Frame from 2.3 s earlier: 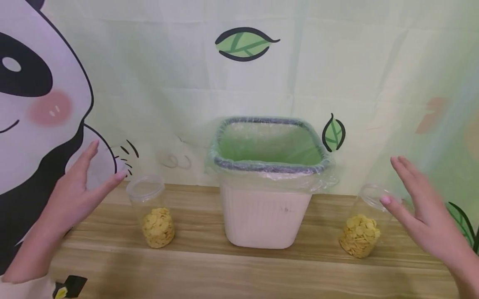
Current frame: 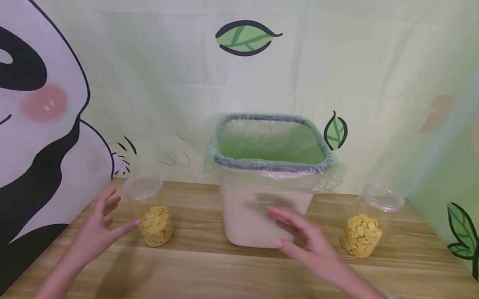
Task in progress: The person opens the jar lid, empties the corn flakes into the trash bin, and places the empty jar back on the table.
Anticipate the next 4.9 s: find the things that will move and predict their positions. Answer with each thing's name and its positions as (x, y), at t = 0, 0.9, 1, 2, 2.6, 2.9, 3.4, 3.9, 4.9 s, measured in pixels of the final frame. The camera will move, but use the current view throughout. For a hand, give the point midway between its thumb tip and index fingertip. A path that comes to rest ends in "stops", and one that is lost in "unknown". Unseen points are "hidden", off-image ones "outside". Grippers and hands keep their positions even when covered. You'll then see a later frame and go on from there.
clear plastic jar lid: (142, 185) (142, 185) (142, 185) (142, 185) (142, 185) (143, 185) (145, 186) (154, 189) (166, 195)
left hand: (132, 199) (144, 209) (145, 209) (154, 208) (155, 210) (155, 210) (154, 210) (156, 213) (152, 218)
right hand: (267, 220) (205, 212) (201, 211) (165, 192) (154, 186) (153, 184) (155, 182) (161, 182) (171, 187)

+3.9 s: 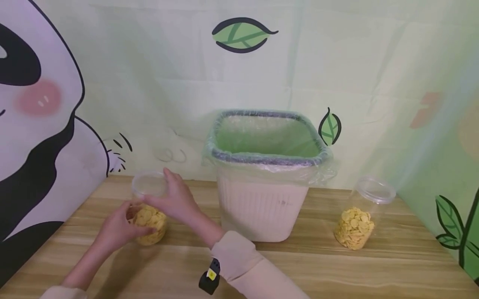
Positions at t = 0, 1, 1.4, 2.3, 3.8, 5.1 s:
clear plastic jar of corn flakes: (150, 212) (149, 214) (151, 215) (152, 217) (150, 222) (149, 227)
clear plastic jar lid: (151, 184) (164, 190) (172, 193) (178, 196) (175, 199) (174, 198)
left hand: (153, 210) (150, 214) (149, 216) (149, 220) (150, 224) (150, 228)
right hand: (159, 178) (169, 183) (174, 185) (179, 188) stops

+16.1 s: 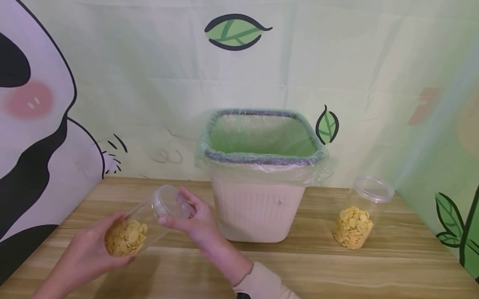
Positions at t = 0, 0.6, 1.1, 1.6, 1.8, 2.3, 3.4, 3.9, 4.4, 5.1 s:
clear plastic jar of corn flakes: (141, 224) (136, 226) (127, 222) (124, 218) (123, 218) (124, 219) (126, 219) (128, 219) (130, 220) (131, 221)
clear plastic jar lid: (170, 204) (178, 206) (181, 211) (184, 219) (182, 223) (178, 230) (180, 237) stops
left hand: (139, 228) (135, 231) (126, 228) (122, 226) (121, 226) (120, 226) (122, 226) (123, 226) stops
right hand: (174, 197) (179, 198) (183, 205) (186, 212) (184, 216) (180, 223) (183, 228) stops

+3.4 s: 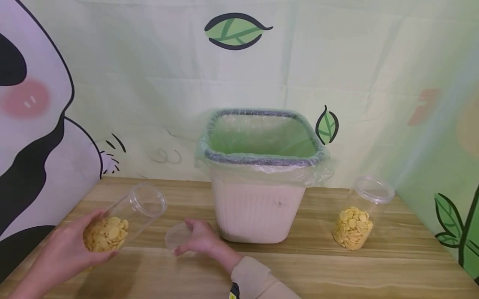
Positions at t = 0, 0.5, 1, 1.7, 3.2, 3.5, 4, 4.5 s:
clear plastic jar of corn flakes: (124, 220) (126, 220) (128, 221) (130, 221) (138, 212) (138, 209) (136, 198) (134, 186)
left hand: (121, 227) (122, 227) (125, 228) (125, 228) (134, 219) (132, 216) (130, 208) (127, 196)
right hand: (182, 229) (183, 231) (182, 232) (183, 230) (199, 235) (212, 233) (241, 231) (272, 224)

